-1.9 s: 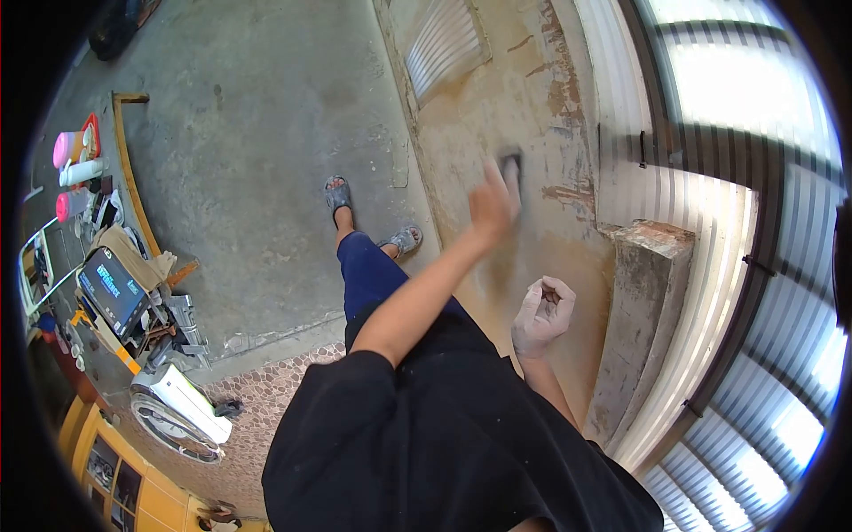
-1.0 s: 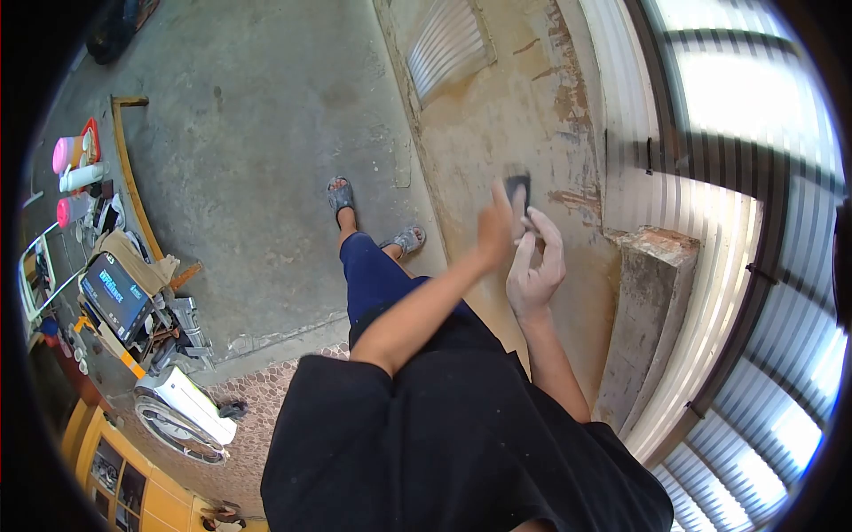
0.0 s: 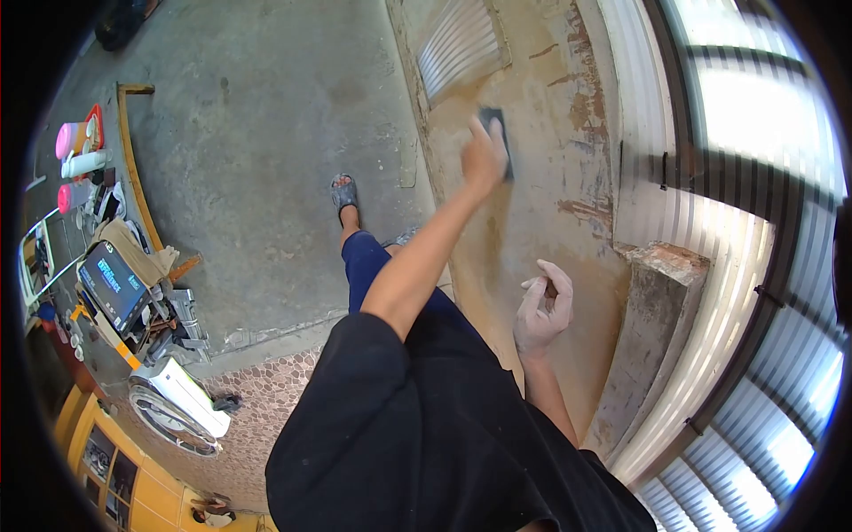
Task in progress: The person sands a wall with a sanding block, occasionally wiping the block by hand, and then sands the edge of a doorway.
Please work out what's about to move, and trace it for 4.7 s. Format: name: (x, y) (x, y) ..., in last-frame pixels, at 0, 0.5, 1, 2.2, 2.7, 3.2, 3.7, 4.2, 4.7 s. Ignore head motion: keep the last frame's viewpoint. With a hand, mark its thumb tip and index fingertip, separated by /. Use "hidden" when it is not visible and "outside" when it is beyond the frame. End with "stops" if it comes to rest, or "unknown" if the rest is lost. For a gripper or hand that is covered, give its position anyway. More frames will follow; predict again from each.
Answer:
dark sanding block: (497, 140) (525, 118) (540, 65) (554, 99) (537, 35) (540, 27) (466, 167) (431, 193) (398, 160)
left hand: (498, 123)/(479, 123) (529, 102)/(508, 103) (547, 51)/(515, 35) (559, 80)/(534, 66) (545, 14)/(520, 10) outside/(519, 11) (473, 130)/(454, 111) (417, 176)/(421, 169) (386, 150)/(382, 151)
right hand: (541, 280)/(546, 266) (544, 280)/(551, 269) (544, 283)/(547, 272) (550, 274)/(555, 264) (531, 266)/(536, 254) (538, 227)/(521, 217) (491, 182)/(486, 183) (448, 187)/(477, 174) (443, 139)/(441, 145)

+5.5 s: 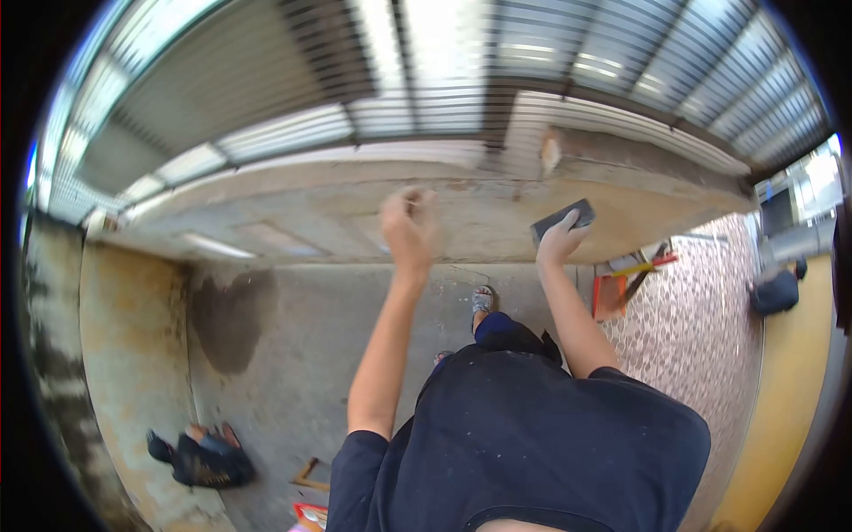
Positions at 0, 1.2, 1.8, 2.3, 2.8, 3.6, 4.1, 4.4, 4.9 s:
dark sanding block: (562, 222) (644, 204) (650, 202) (691, 213) (673, 214) (565, 206) (542, 214) (590, 229) (662, 214)
left hand: (433, 196)/(421, 194) (576, 159)/(574, 156) (577, 157)/(572, 156) (572, 158)/(562, 157) (638, 181)/(652, 170) (616, 185)/(671, 176) stops
right hand: (577, 209)/(586, 215) (655, 199)/(655, 209) (660, 199)/(662, 206) (703, 210)/(699, 217) (680, 211)/(677, 218) (566, 201)/(587, 210) (551, 208)/(563, 213) (600, 224)/(597, 234) (669, 207)/(665, 217)

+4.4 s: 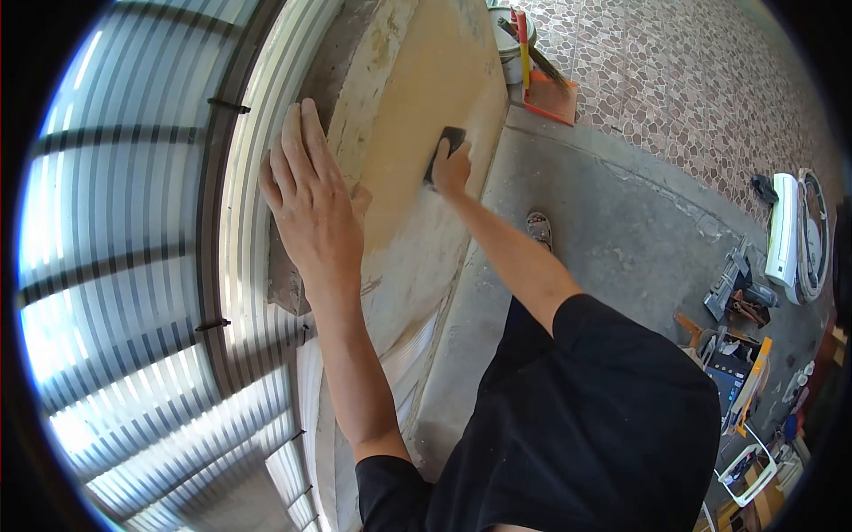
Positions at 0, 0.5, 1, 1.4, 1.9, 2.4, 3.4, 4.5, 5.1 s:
dark sanding block: (445, 154) (435, 58) (444, 49) (425, 110) (410, 194) (420, 224) (395, 211) (433, 118) (418, 6)
left hand: (353, 188)/(310, 105) (355, 187)/(310, 105) (357, 186)/(314, 102) (359, 187)/(313, 103) (359, 184)/(313, 101) (357, 187)/(314, 106) (345, 180)/(308, 106) (359, 180)/(300, 107) (347, 110)/(319, 77)
right hand: (440, 141)/(455, 144) (424, 46)/(441, 51) (436, 33)/(449, 38) (421, 92)/(436, 92) (406, 183)/(423, 172) (418, 206)/(432, 204) (387, 206)/(406, 180) (429, 96)/(440, 94) outside

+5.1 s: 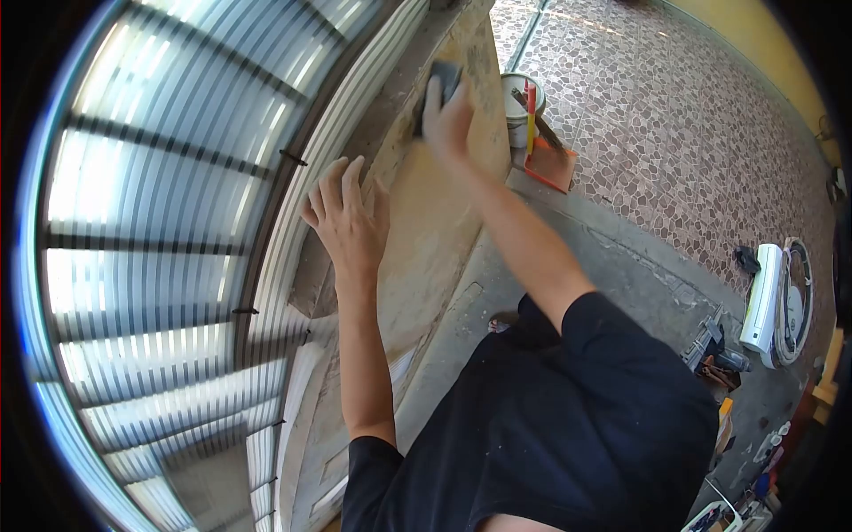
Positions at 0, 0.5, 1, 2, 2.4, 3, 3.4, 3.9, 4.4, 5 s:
dark sanding block: (437, 98) (448, 65) (479, 19) (473, 36) (447, 86) (421, 145) (406, 169) (375, 230) (360, 257) (351, 292)
left hand: (374, 183)/(360, 159) (388, 143)/(374, 121) (411, 102)/(390, 88) (403, 100)/(371, 86) (406, 97)/(368, 85) (349, 198)/(324, 203) (321, 318)/(290, 332) (335, 335)/(313, 325) (350, 341)/(333, 328) (363, 343)/(346, 330)
right hand: (433, 80)/(444, 87) (443, 45)/(455, 50) (475, 4)/(484, 13) (467, 24)/(479, 23) (443, 72)/(456, 63) (419, 130)/(432, 114) (398, 155)/(408, 158) (366, 218)/(379, 209) (349, 246)/(361, 233) (344, 296)/(357, 279)

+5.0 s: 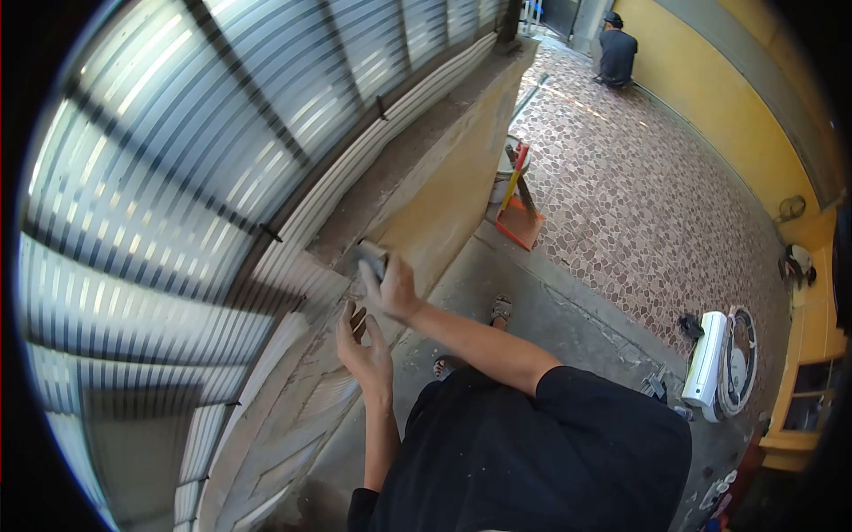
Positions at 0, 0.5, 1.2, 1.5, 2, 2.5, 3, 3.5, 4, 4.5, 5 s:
dark sanding block: (369, 262) (374, 253) (373, 277) (371, 291) (362, 297) (334, 279) (325, 275) (324, 273) (318, 263) (325, 280) (301, 261)
left hand: (364, 320)/(349, 303) (356, 324)/(343, 308) (356, 329)/(346, 316) (356, 328)/(347, 316) (381, 340)/(352, 312) (370, 301)/(336, 291) (332, 289)/(324, 286) (335, 287)/(323, 287) (319, 282)/(311, 283) (329, 287)/(326, 291) (309, 275)/(303, 279)
right hand: (361, 263)/(377, 252) (360, 252)/(378, 234) (363, 273)/(378, 257) (365, 295)/(378, 279) (356, 311)/(373, 299) (322, 307)/(345, 292) (345, 292)/(340, 283) (375, 261)/(371, 253) (372, 264)/(367, 257) (383, 264)/(382, 261) (388, 250)/(380, 255)

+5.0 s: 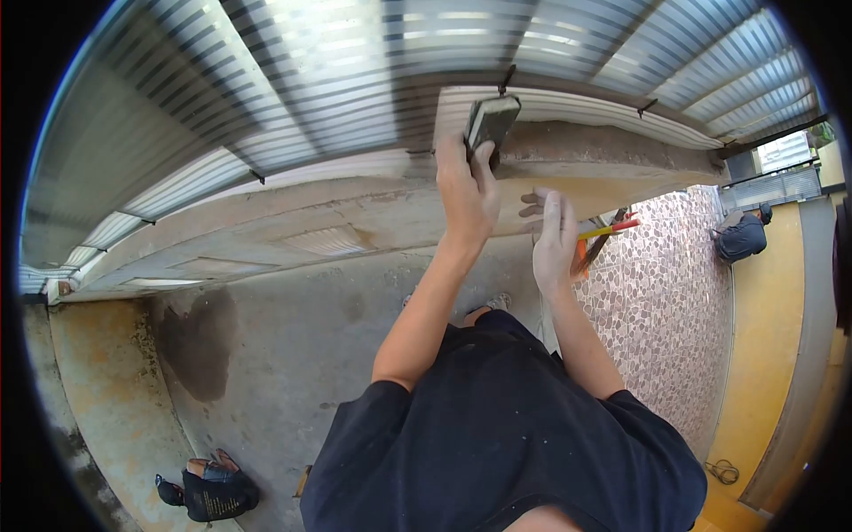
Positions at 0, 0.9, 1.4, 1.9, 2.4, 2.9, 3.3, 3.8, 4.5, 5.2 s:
dark sanding block: (491, 128) (474, 141) (473, 160) (477, 143) (469, 167) (587, 240) (570, 239) (633, 179) (615, 187) (711, 189)
left hand: (483, 144)/(475, 141) (477, 157)/(469, 156) (473, 168)/(467, 165) (477, 153)/(470, 153) (471, 174)/(467, 175) (583, 233)/(584, 217) (560, 230)/(543, 212) (529, 161)/(505, 151) (550, 160)/(533, 155) (652, 180)/(657, 173)
right hand: (555, 197)/(535, 191) (609, 217)/(548, 196) (611, 222)/(555, 204) (609, 222)/(556, 204) (600, 226)/(553, 213) (606, 237)/(583, 222) (583, 235)/(571, 226) (628, 179)/(632, 185) (619, 186)/(616, 191) (709, 187)/(708, 193)

